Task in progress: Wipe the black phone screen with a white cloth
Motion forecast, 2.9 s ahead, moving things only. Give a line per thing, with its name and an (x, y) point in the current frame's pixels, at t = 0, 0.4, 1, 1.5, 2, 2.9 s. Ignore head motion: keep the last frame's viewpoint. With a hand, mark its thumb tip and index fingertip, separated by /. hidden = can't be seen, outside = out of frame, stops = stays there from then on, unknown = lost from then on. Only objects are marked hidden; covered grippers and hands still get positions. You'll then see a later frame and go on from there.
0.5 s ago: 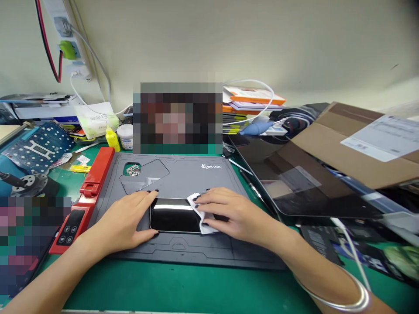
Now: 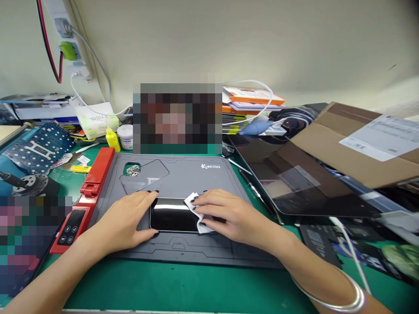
white cloth: (198, 214) (201, 216) (206, 216) (198, 217) (189, 213) (156, 225)
right hand: (201, 218)/(194, 217) (203, 222)/(196, 216) (207, 218)/(201, 216) (202, 218)/(194, 220) (198, 216)/(184, 215) (163, 231)/(152, 232)

